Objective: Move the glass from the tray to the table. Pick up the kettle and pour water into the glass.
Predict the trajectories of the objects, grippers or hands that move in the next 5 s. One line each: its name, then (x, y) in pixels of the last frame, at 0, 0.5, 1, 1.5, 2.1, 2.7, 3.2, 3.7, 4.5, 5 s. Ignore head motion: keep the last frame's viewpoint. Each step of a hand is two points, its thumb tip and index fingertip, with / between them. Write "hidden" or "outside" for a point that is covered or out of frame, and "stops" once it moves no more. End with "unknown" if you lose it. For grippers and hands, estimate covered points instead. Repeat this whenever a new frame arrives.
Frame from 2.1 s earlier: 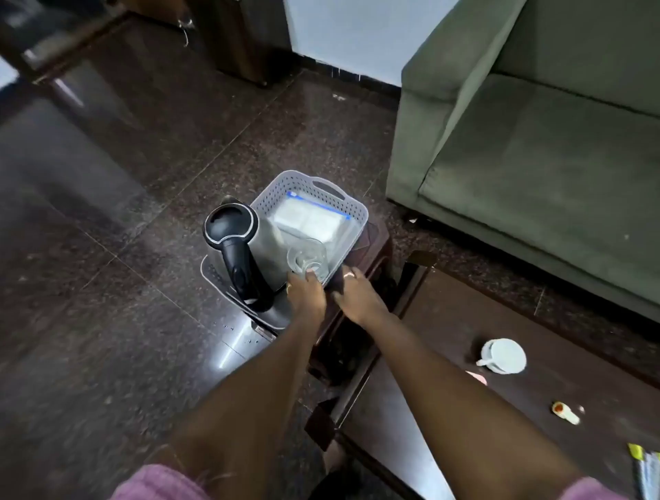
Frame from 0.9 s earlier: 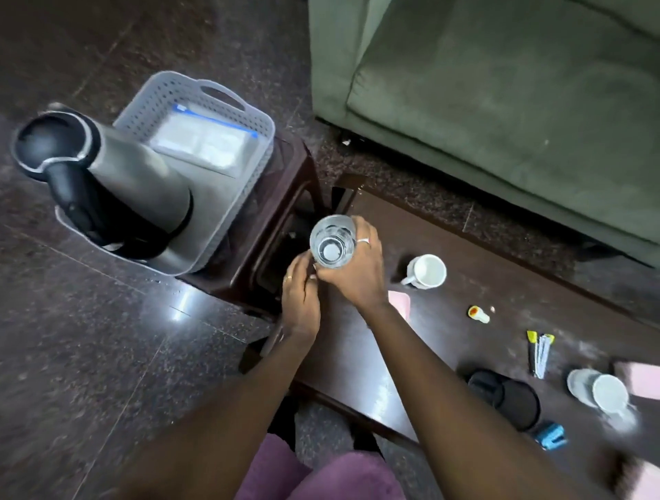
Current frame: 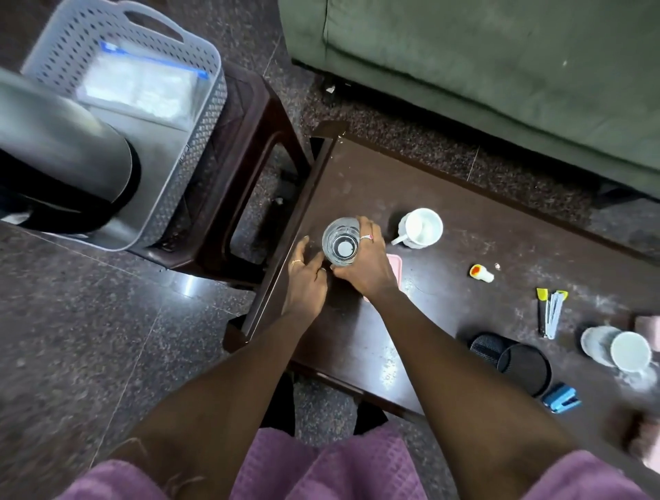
steel kettle with black handle: (60, 160) (60, 160) (60, 160) (53, 130) (71, 20) (422, 249) (433, 294) (429, 290) (426, 288) (424, 288)
left hand: (317, 270)/(325, 249) (251, 256)/(248, 234) (54, 263)/(49, 236) (13, 216)/outside outside (268, 191)/(270, 172) (358, 274)/(326, 219) (354, 268)/(329, 219) (348, 270)/(330, 221) (348, 270)/(331, 226)
right hand: (331, 270)/(357, 218) (284, 247)/(303, 201) outside/(10, 185) outside outside (445, 252)/(470, 252) (448, 295)/(475, 294) (412, 271)/(441, 269) (401, 261)/(427, 256) (398, 261)/(427, 255)

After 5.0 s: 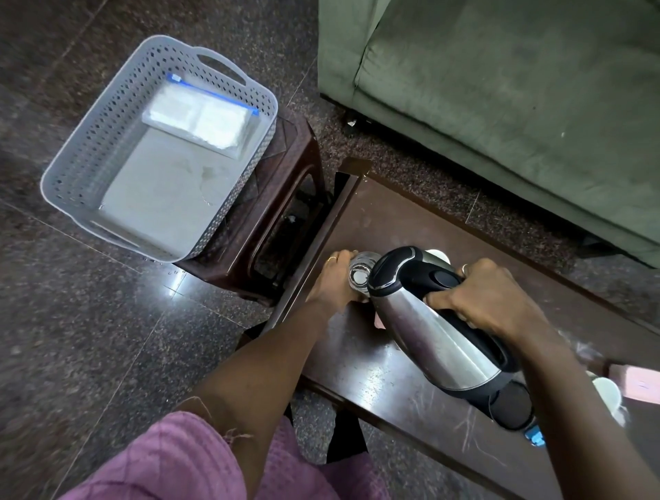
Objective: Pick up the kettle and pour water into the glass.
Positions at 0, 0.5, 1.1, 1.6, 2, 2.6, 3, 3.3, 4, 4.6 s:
steel kettle with black handle: (434, 323) (434, 329) (432, 340) stops
left hand: (366, 299)/(353, 257) (365, 296)/(354, 257) (363, 290)/(354, 257) (362, 287)/(354, 257) (361, 287)/(352, 256) (361, 281)/(354, 258) (359, 274)/(355, 256) stops

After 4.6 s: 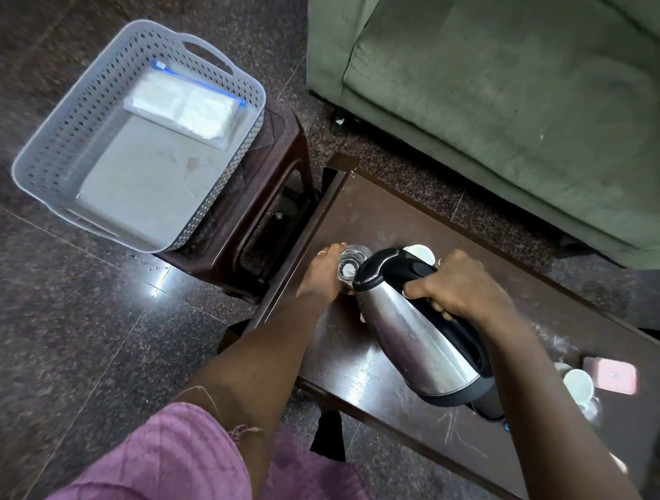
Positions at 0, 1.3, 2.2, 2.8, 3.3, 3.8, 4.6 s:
left hand: (348, 268)/(342, 250) (350, 269)/(344, 253) (353, 276)/(345, 251) (351, 283)/(345, 249) (353, 285)/(345, 250) (353, 291)/(345, 250) (340, 278)/(340, 239)
right hand: (404, 293)/(427, 293) (405, 292)/(428, 294) (406, 289)/(429, 288) (409, 292)/(432, 295) (410, 291)/(432, 294) (408, 291)/(429, 296) (428, 324)/(451, 331)

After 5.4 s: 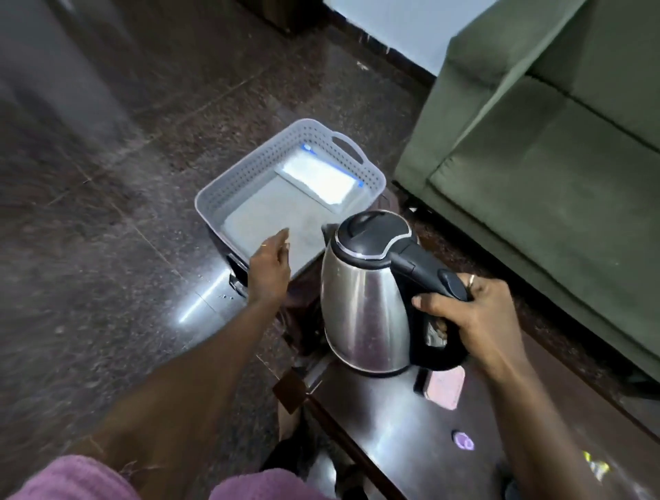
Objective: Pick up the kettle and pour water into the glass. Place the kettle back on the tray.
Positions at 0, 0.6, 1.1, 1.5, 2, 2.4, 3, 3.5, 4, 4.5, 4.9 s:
clear drinking glass: (428, 337) (428, 337) (428, 337) (428, 337) (426, 335) (428, 344) (551, 396) (582, 398) (575, 390) (566, 385) (567, 388)
steel kettle with black handle: (379, 294) (285, 192) (267, 195) (251, 199) stops
left hand: (284, 245)/(285, 230) (219, 227)/(214, 206) (223, 227)/(217, 206) (288, 252)/(252, 229) (394, 337)/(389, 294) (424, 366)/(417, 318) (578, 434)/(553, 376) (607, 438)/(595, 388) (600, 435)/(580, 380) (580, 424)/(573, 377) (575, 415)/(575, 376)
right hand: (409, 300)/(441, 316) (284, 203)/(300, 216) (261, 208)/(274, 218) (285, 235)/(296, 226) (406, 350)/(435, 313) (414, 361)/(434, 320) (539, 413)/(578, 374) (577, 415)/(612, 382) (570, 406)/(602, 374) (567, 403)/(598, 373) (572, 397)/(606, 376)

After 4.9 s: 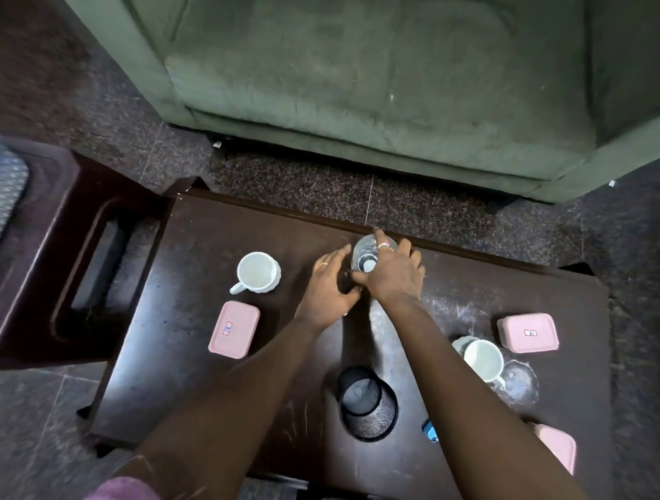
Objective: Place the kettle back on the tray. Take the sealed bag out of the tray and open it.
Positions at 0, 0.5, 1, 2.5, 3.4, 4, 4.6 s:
clear zip bag with blue seal: outside outside outside (192, 241) (263, 351) (258, 352) (215, 378)
left hand: (357, 288)/(347, 246) (160, 232)/(153, 197) outside (79, 222)/(116, 214) (211, 347)/(219, 324) (202, 328)/(200, 319) (187, 332)/(180, 331)
right hand: (351, 270)/(379, 228) (186, 213)/(202, 194) outside (198, 279)/(187, 249) (298, 345)/(297, 349) (281, 353)/(287, 346) (194, 336)/(198, 329)

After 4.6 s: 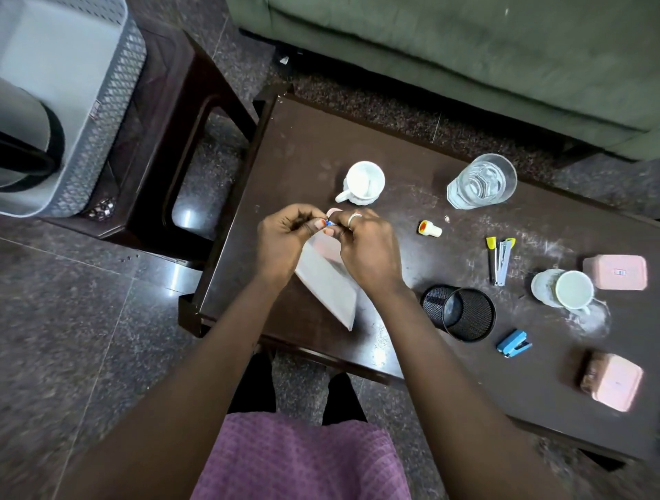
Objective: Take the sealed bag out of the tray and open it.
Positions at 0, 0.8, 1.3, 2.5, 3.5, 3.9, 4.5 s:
clear zip bag with blue seal: (328, 273) (302, 242) (306, 231) (298, 193) (273, 198) (278, 200) (303, 198)
left hand: (319, 223)/(323, 218) (302, 175)/(308, 172) (340, 216)/(306, 191) (260, 163)/(271, 143) (238, 164)/(251, 141) (254, 167)/(265, 145) (288, 165)/(291, 172)
right hand: (331, 226)/(331, 221) (355, 265)/(351, 274) (351, 243)/(347, 244) (297, 226)/(304, 220) (291, 200)/(277, 199) (285, 191)/(281, 192) (343, 161)/(344, 158)

